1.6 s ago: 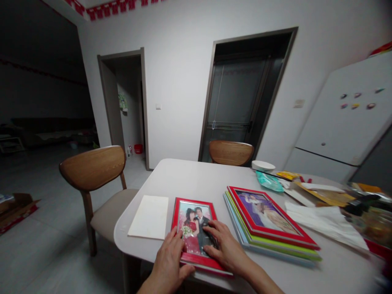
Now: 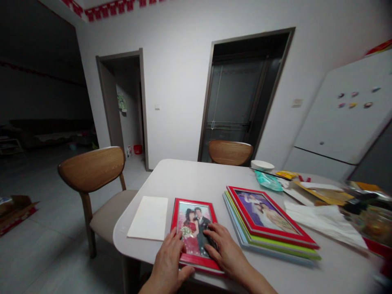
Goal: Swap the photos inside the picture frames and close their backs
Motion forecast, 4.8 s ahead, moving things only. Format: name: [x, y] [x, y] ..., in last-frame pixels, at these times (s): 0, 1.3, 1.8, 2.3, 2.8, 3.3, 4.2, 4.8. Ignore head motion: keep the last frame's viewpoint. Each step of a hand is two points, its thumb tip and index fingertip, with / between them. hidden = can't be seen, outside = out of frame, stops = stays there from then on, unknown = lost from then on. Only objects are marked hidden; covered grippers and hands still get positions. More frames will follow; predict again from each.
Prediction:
left hand: [187, 270]/[187, 253] [188, 269]/[188, 254] [189, 269]/[188, 253] [188, 274]/[188, 256] [190, 267]/[188, 248] [191, 265]/[189, 242] [197, 278]/[193, 246] [185, 250]/[179, 226]
right hand: [207, 244]/[204, 233] [199, 260]/[195, 250] [201, 272]/[198, 251] [207, 275]/[208, 265] [205, 267]/[207, 259] [204, 270]/[201, 243] [230, 231]/[224, 224] [203, 275]/[197, 247]

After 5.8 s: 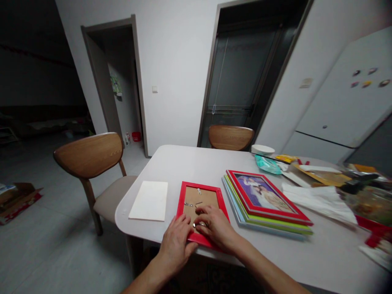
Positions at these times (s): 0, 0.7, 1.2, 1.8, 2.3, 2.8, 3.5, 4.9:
red picture frame: [202, 212] [203, 213] [204, 213] [205, 212] [216, 213] [222, 213] [218, 209] [216, 223]
wedding photo of couple with red dress: hidden hidden hidden hidden hidden [217, 211] [213, 206] [186, 213]
brown frame backing board with stand: [202, 208] [202, 212] [203, 213] [205, 211] [218, 203] [193, 205] [158, 209] [158, 209]
left hand: [195, 245]/[197, 235] [196, 248]/[197, 236] [195, 245]/[198, 234] [197, 242]/[197, 234] [204, 222]/[195, 206] unknown
right hand: [199, 228]/[196, 228] [192, 198]/[191, 199] [202, 194]/[199, 191] [213, 216]/[213, 211] [219, 213]/[222, 206] [228, 214]/[230, 204] [236, 211]/[237, 195] [214, 214]/[213, 205]

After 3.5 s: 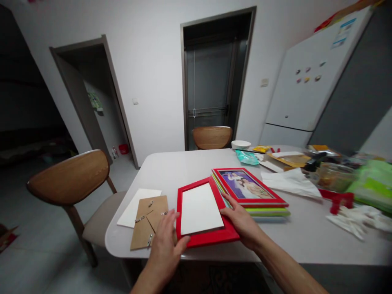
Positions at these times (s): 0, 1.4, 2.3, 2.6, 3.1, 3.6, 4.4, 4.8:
red picture frame: [202, 211] [194, 226] stops
wedding photo of couple with red dress: [200, 208] [174, 221] [186, 210] [207, 216] [198, 217] [194, 221] [188, 232] [188, 232]
brown frame backing board with stand: [150, 220] [150, 220] [150, 220] [150, 220] [150, 220] [150, 220] [151, 210] [185, 202]
left hand: [181, 233]/[178, 213] [163, 240]/[163, 224] [176, 215]/[172, 203] [193, 240]/[189, 218] [200, 262]/[201, 238] [177, 256]/[179, 233] [148, 236]/[146, 219] [189, 235]/[183, 208]
right hand: [220, 209]/[220, 193] [204, 216]/[201, 207] [201, 207]/[197, 197] [218, 205]/[211, 195] [212, 205]/[206, 201] [201, 213]/[202, 205] [171, 226]/[163, 210] [204, 205]/[199, 204]

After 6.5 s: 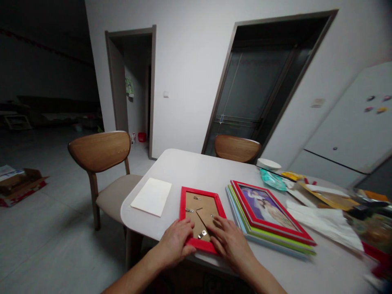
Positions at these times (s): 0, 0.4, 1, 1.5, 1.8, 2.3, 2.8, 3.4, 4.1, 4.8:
red picture frame: [202, 219] [204, 218] [204, 225] [203, 226] [202, 227] [201, 224] [202, 226] [207, 223] [251, 210] [280, 202]
brown frame backing board with stand: [202, 217] [204, 217] [205, 224] [205, 225] [205, 226] [204, 224] [204, 226] [205, 223] [233, 196] hidden
left hand: [197, 253]/[197, 236] [195, 249]/[195, 229] [192, 255]/[191, 240] [193, 258]/[191, 244] [193, 261]/[192, 244] [195, 263]/[193, 243] [195, 265]/[193, 242] [200, 265]/[197, 242] [238, 225]/[216, 201] [265, 213]/[251, 196]
right hand: [212, 237]/[207, 229] [205, 247]/[198, 239] [218, 222]/[215, 226] [223, 224]/[220, 228] [207, 217]/[205, 218] [191, 211]/[190, 214] [199, 201]/[200, 204] [208, 200]/[209, 203] [243, 209]/[233, 204] [295, 201]/[287, 199]

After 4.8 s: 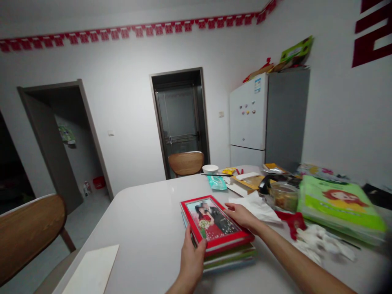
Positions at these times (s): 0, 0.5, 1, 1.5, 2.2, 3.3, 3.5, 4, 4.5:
red picture frame: [211, 220] [182, 217] [158, 213] [142, 229] [142, 229] outside outside outside outside
wedding photo of couple with red dress: [210, 219] [178, 216] [152, 213] outside stops
stack of red, green and blue picture frames: [217, 241] [185, 243] [161, 237] [149, 226] stops
left hand: [205, 240]/[193, 224] [169, 228]/[166, 222] [144, 226]/[144, 223] [140, 202]/[129, 183] [117, 203]/[131, 226] outside outside outside outside
right hand: [224, 210]/[221, 209] [198, 221]/[191, 220] [175, 211]/[171, 215] [142, 203]/[151, 175] [147, 199]/[150, 220] [169, 276]/[162, 261] outside/[167, 278] outside/[182, 267] [178, 288]/[174, 292]

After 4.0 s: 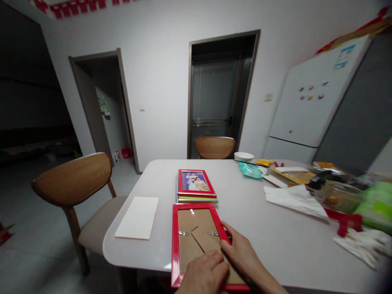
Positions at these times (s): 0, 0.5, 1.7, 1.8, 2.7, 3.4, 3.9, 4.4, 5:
red picture frame: [201, 241] [201, 243] [199, 242] [199, 242] [201, 241] [207, 245] stops
brown frame backing board with stand: [200, 238] [200, 241] [197, 241] [197, 241] [198, 239] [220, 207] [241, 202] [240, 211] [259, 230]
left hand: [225, 293]/[230, 268] [183, 253]/[179, 228] [180, 252]/[179, 229] [180, 251]/[179, 229] [180, 253]/[178, 231] [206, 284]/[199, 253] [206, 278]/[202, 255] [196, 255]/[199, 259] [199, 249]/[193, 229]
right hand: [224, 240]/[217, 221] [216, 233]/[210, 235] [192, 218]/[189, 216] [192, 219]/[187, 217] [204, 251]/[199, 236] [231, 209]/[229, 203] [255, 206]/[252, 201] [254, 213]/[251, 208] [260, 225]/[257, 220]

